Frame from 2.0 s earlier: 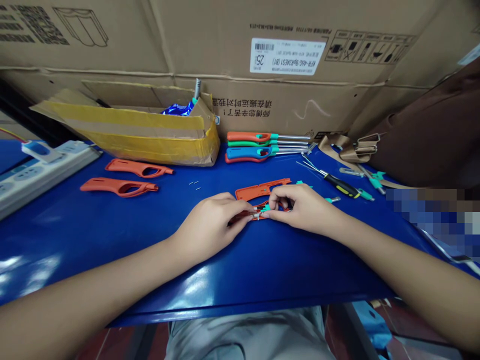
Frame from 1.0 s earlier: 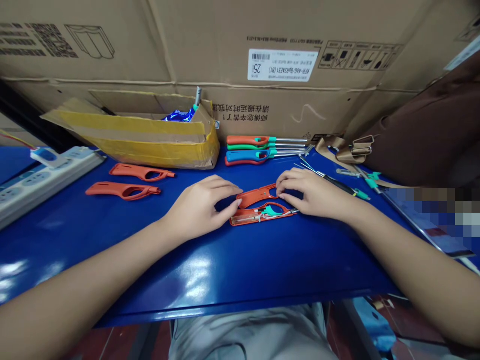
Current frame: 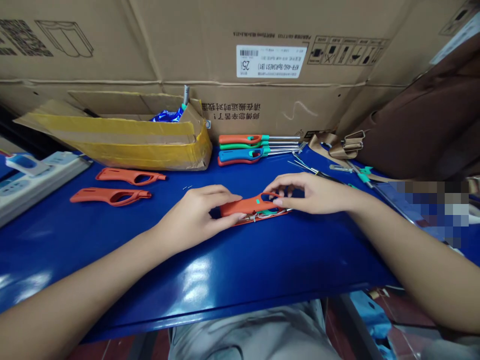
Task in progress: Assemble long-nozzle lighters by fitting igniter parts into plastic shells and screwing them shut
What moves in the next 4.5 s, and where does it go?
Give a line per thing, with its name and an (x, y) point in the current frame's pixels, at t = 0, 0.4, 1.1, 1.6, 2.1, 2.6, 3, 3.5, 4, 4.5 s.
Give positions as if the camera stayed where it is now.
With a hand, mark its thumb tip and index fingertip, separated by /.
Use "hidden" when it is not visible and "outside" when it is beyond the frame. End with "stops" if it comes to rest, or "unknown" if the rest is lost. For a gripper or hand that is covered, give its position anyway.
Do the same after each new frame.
orange lighter body with igniter parts: (259, 216) (259, 217) (260, 213) (256, 209) (255, 208) (254, 210) stops
orange lighter cover shell: (252, 205) (253, 207) (253, 204) (248, 190) (245, 189) (246, 192) stops
left hand: (244, 216)/(245, 201) (246, 215)/(245, 206) (245, 213)/(246, 204) (238, 197)/(236, 191) (235, 195)/(234, 195) (239, 201)/(231, 200) stops
right hand: (275, 205)/(264, 197) (286, 210)/(267, 202) (288, 210)/(299, 210) (287, 211)/(288, 207) (289, 208)/(287, 214) (288, 210)/(285, 219) (289, 209)/(294, 220) (281, 212)/(283, 218) (275, 214)/(283, 214) (267, 208)/(270, 205)

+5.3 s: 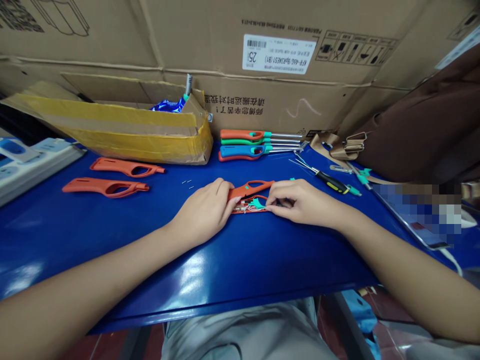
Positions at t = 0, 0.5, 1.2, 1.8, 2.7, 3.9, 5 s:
orange lighter cover shell: (246, 189) (246, 188) (246, 185) (247, 184) (246, 184) (248, 204) (247, 205)
left hand: (239, 197)/(232, 195) (237, 196)/(231, 194) (237, 193)/(231, 192) (237, 194)/(233, 193) (236, 193)/(231, 189) (235, 214)/(235, 205) (230, 216)/(238, 205)
right hand: (269, 208)/(270, 212) (275, 198)/(274, 200) (278, 208)/(277, 208) (280, 205)/(280, 209) (272, 208)/(277, 209) (265, 213)/(257, 201) (263, 215)/(259, 202)

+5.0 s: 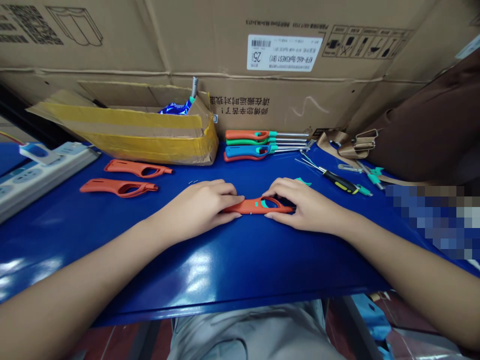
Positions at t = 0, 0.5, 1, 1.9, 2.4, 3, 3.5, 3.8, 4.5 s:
orange lighter body with igniter parts: (253, 211) (255, 208) (257, 199) (254, 190) (257, 204) (257, 209) (257, 207) (259, 209) (241, 194)
orange lighter cover shell: (253, 205) (255, 203) (257, 195) (254, 187) (257, 199) (258, 205) (257, 204) (259, 205) (241, 190)
left hand: (236, 216)/(243, 204) (245, 210)/(246, 202) (241, 203)/(244, 196) (243, 183)/(241, 198) (253, 214)/(258, 201) (251, 217)/(255, 206) (244, 216)/(249, 204) (249, 215)/(251, 207) (236, 201)/(240, 192)
right hand: (269, 215)/(265, 202) (273, 210)/(266, 203) (278, 202)/(276, 198) (281, 191)/(270, 175) (278, 204)/(266, 192) (270, 215)/(262, 202) (274, 211)/(282, 212) (270, 213)/(274, 211) (292, 193)/(288, 191)

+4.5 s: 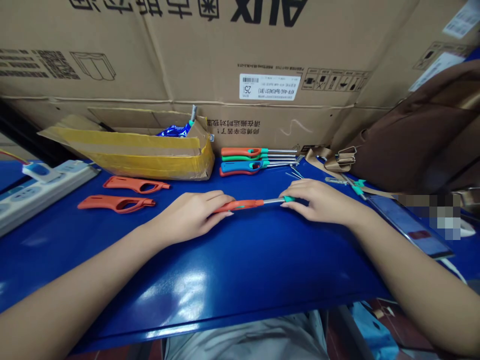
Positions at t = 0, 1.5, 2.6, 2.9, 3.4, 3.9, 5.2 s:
orange lighter body with igniter parts: (236, 207) (245, 221) (244, 211) (246, 213) (245, 205) (248, 213) (259, 220)
orange lighter cover shell: (236, 204) (245, 218) (244, 208) (246, 211) (245, 203) (248, 210) (259, 218)
left hand: (231, 215)/(235, 205) (242, 232)/(247, 220) (235, 219)/(238, 209) (237, 221)/(240, 210) (239, 213)/(242, 199) (241, 222)/(247, 208) (245, 227)/(250, 210)
right hand: (283, 205)/(280, 204) (272, 218)/(268, 219) (270, 212)/(266, 213) (270, 214)/(267, 215) (276, 206)/(272, 204) (275, 212)/(263, 205) (318, 190)/(320, 187)

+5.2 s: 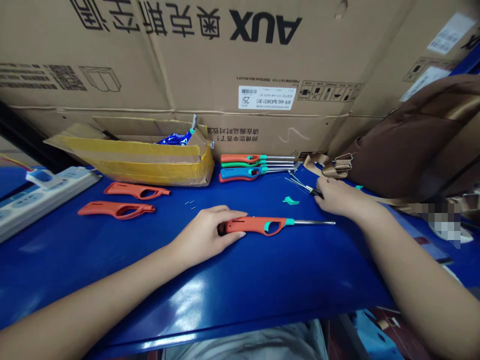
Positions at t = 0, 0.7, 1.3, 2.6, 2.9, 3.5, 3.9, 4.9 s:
orange lighter body with igniter parts: (257, 226) (252, 234) (255, 236) (270, 236) stops
orange lighter cover shell: (257, 224) (252, 232) (254, 234) (270, 234) stops
black and yellow screwdriver: (317, 193) (244, 201) (228, 201) (280, 194) (287, 183) (288, 190) (286, 191) (283, 197)
tiny silver screw: (193, 208) (193, 208) (196, 205) (239, 209) (247, 219) (249, 225) stops
left hand: (243, 233)/(248, 216) (243, 242)/(247, 232) (246, 246)/(248, 238) (241, 214)/(242, 217) (244, 223)/(243, 222) (250, 228)/(245, 227) (250, 232)/(247, 231) (251, 232)/(246, 232)
right hand: (316, 196)/(318, 193) (245, 203)/(241, 200) (230, 201)/(228, 199) (277, 182)/(290, 191) (286, 171)/(292, 175) (296, 176)/(299, 173) (292, 177)/(298, 178) (287, 187)/(291, 184)

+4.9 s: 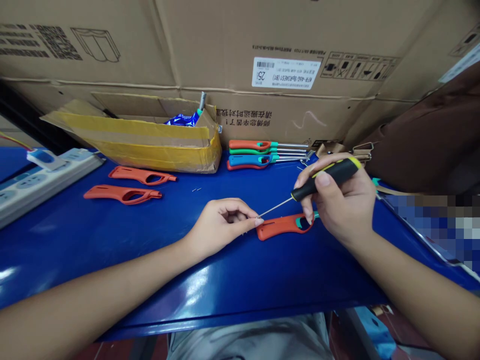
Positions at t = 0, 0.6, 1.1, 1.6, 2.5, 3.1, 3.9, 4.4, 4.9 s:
black and yellow screwdriver: (313, 185) (313, 189) (307, 195) (304, 197) (279, 190) (285, 195) (290, 197) (294, 198) (296, 201)
left hand: (265, 222)/(259, 222) (270, 243)/(271, 216) (265, 243)/(271, 220) (266, 243)/(272, 219) (265, 243)/(272, 223) (266, 244)/(278, 224) (267, 241)/(280, 224) (268, 241)/(281, 227) (267, 242)/(281, 223)
right hand: (315, 174)/(316, 172) (314, 171)/(315, 178) (303, 181)/(305, 187) (300, 187)/(302, 189) (268, 202)/(254, 169) (281, 207)/(267, 169) (298, 200)/(273, 171) (283, 207)/(277, 184) (288, 204)/(276, 176)

